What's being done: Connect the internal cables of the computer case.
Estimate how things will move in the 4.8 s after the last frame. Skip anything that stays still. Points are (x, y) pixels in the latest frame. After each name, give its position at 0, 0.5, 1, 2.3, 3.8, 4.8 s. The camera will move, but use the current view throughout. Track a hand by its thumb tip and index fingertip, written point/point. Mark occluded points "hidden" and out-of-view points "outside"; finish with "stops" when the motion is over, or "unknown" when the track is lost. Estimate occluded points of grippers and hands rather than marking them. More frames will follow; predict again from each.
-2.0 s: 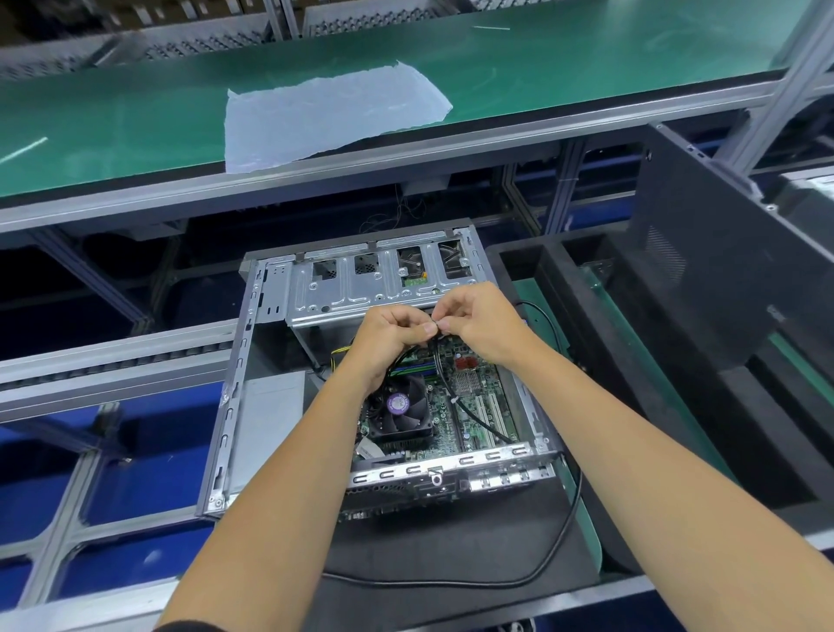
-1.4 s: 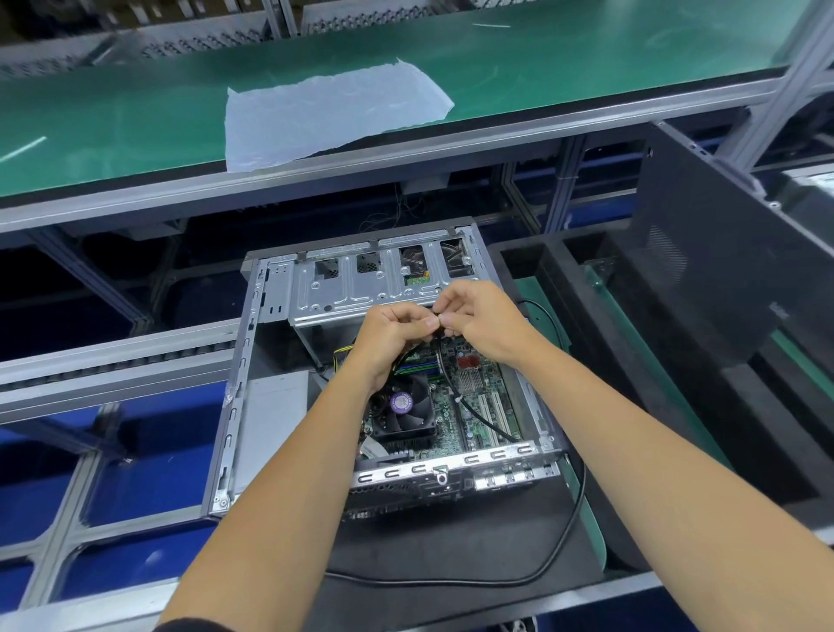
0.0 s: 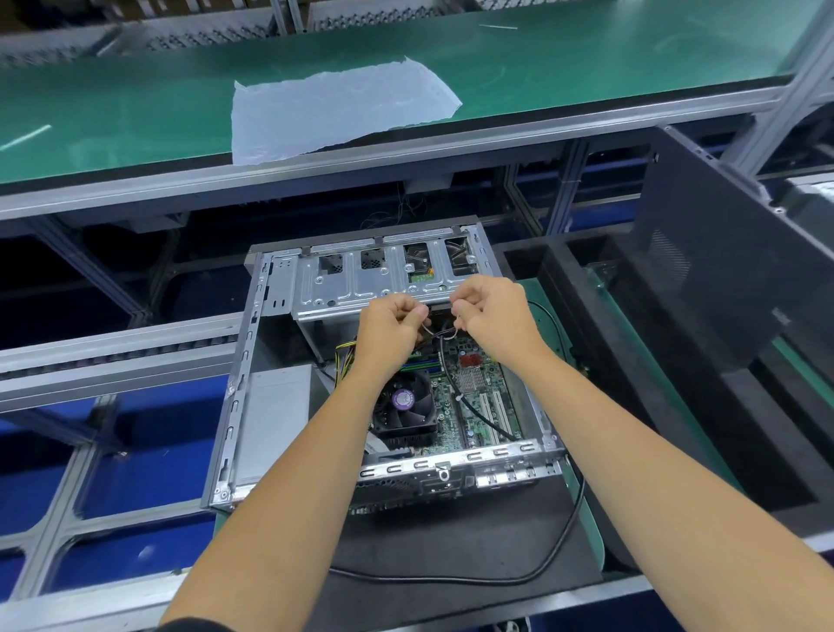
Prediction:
white zip tie: (440, 336) (437, 338) (439, 349) (444, 323) (445, 329) (449, 319)
left hand: (421, 308)/(426, 316) (415, 330)/(403, 351) (404, 331)/(397, 345) (437, 310)/(441, 317) (443, 311)/(448, 320) (445, 320)/(447, 321)
right hand: (463, 301)/(454, 302) (457, 310)/(454, 313) (460, 317)/(456, 322) (455, 309)/(448, 303) (451, 313)/(446, 311) (466, 312)/(464, 293)

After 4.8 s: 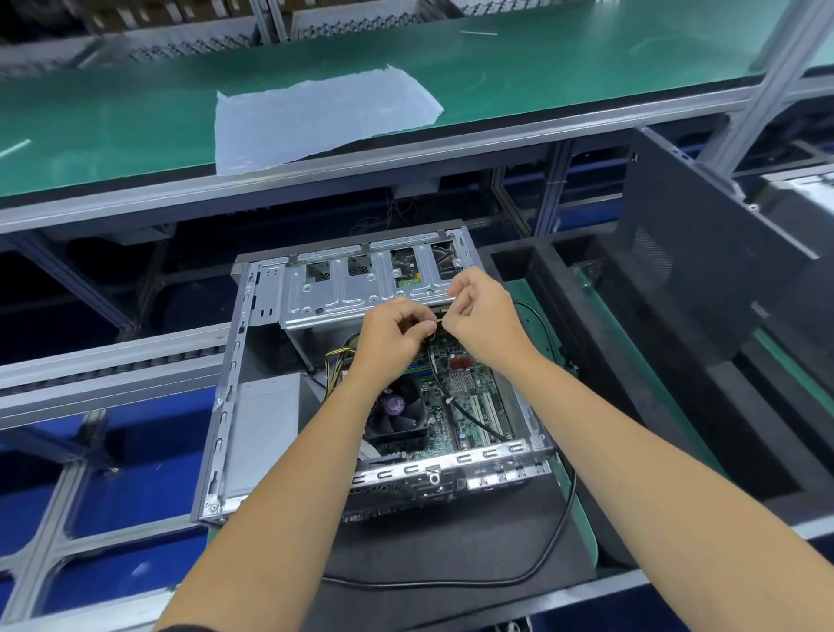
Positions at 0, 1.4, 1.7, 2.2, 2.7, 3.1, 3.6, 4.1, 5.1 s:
white zip tie: (437, 323) (439, 327) (446, 350) (447, 374) (451, 358) (432, 378) (410, 379) (445, 379) (447, 353)
black internal cable: (448, 399) (446, 401) (446, 401) (458, 397) (470, 391) (466, 395) (458, 398) stops
left hand: (432, 324)/(434, 325) (416, 321)/(415, 337) (414, 327)/(404, 352) (429, 356)/(442, 367) (409, 365)/(448, 343) (415, 372)/(446, 351) (394, 327)/(401, 316) (431, 357)/(429, 352) (437, 358)/(434, 356)
right hand: (453, 315)/(450, 296) (462, 286)/(494, 314) (457, 290)/(488, 317) (454, 300)/(488, 323) (473, 297)/(475, 314) (447, 341)/(459, 350) (430, 357)/(426, 354) (441, 356)/(439, 365) (471, 340)/(474, 345)

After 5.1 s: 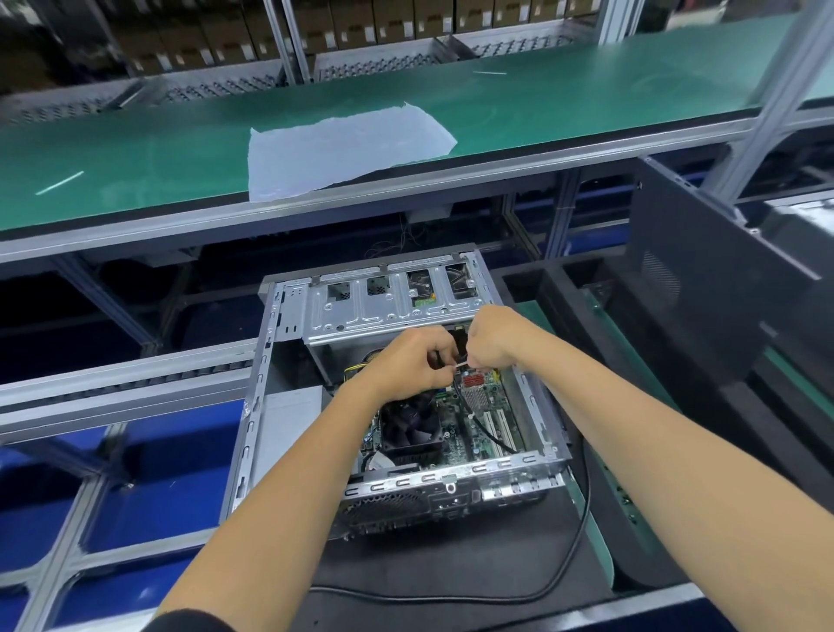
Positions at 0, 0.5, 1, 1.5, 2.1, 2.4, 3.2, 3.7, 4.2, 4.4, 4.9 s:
black cable with white label: hidden hidden (399, 344) (412, 329) (411, 360) (412, 371) hidden hidden hidden hidden (399, 357)
left hand: (451, 371)/(449, 369) (378, 399)/(410, 393) (386, 330)/(401, 332) (395, 326)/(426, 310) (413, 411)/(400, 392) (398, 392)/(385, 386) (447, 312)/(440, 326) (438, 320)/(428, 341) (429, 310)/(414, 334) (429, 309)/(416, 332) (422, 317)/(409, 343)
right hand: (483, 354)/(487, 358) (427, 385)/(412, 385) (394, 350)/(442, 371) (397, 367)/(431, 363) (433, 365)/(423, 353) (426, 368)/(418, 365) (454, 290)/(458, 310) (452, 312)/(451, 322) (451, 313)/(454, 325) (451, 314)/(456, 325) (426, 329)/(434, 341)

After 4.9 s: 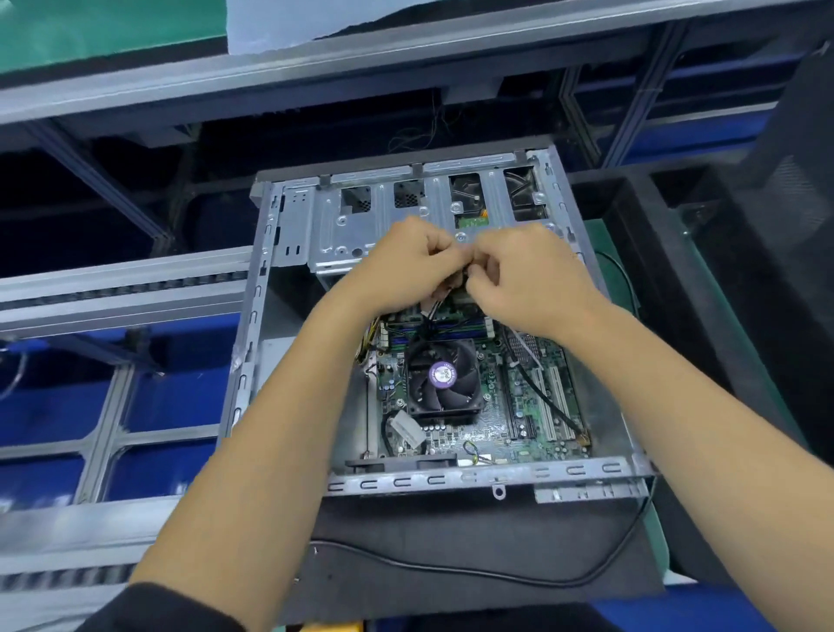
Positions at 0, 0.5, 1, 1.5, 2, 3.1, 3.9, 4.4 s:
black cable with white label: (437, 301) (437, 288) (435, 295) (436, 295) (447, 292) (453, 294) stops
thin fan wire with white connector: (476, 452) (476, 452) (487, 448) (529, 443) (471, 427) (472, 457) (460, 458) (473, 466)
left hand: (473, 247)/(452, 283) (395, 392)/(386, 387) (500, 423)/(509, 428) (538, 434)/(548, 433) (511, 400)/(521, 407) (491, 417)/(496, 424) (502, 428)/(491, 415) (505, 427)/(500, 423)
right hand: (477, 265)/(486, 281) (432, 361)/(440, 371) (445, 321)/(458, 334) (439, 297)/(463, 311) (442, 255)/(450, 276) stops

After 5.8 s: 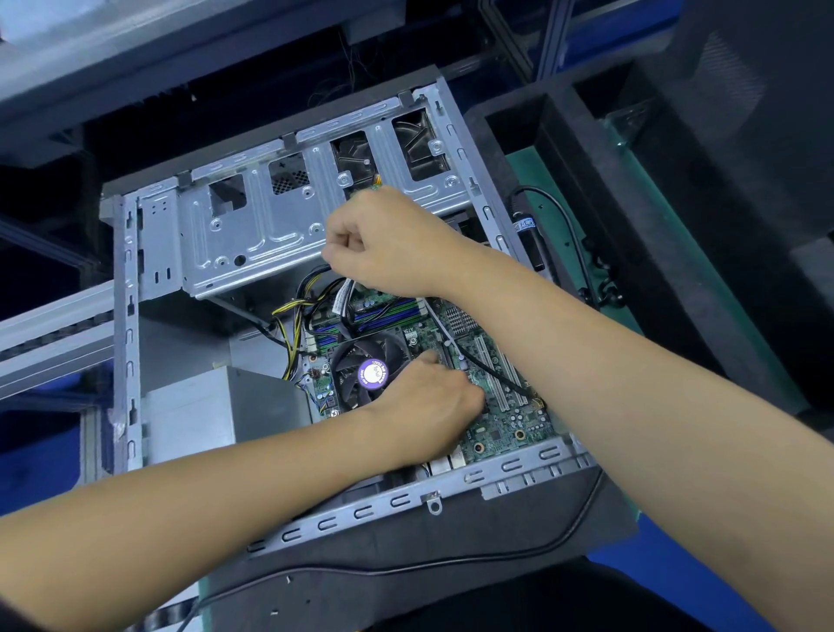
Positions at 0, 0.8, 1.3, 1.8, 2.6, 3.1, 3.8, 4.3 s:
black internal cable: (461, 351) (461, 351) (461, 351) (442, 348) stops
thin fan wire with white connector: hidden (424, 456) (422, 446) (427, 432) stops
yellow and black power cable bundle: (292, 326) (292, 326) (292, 326) (292, 326) (300, 316) (304, 311) (297, 324) (296, 326)
left hand: (450, 402)/(451, 414) (448, 404)/(452, 395) (472, 412)/(459, 400) (430, 330)/(430, 327) (405, 315)/(384, 335) (293, 331)/(286, 343) (278, 344)/(283, 341) (271, 339)/(275, 340)
right hand: (333, 241)/(355, 262) (331, 242)/(353, 266) (342, 191)/(355, 222) (424, 110)/(419, 151) (425, 115)/(420, 143) (431, 114)/(429, 138) (421, 120)/(420, 158) (414, 121)/(420, 162)

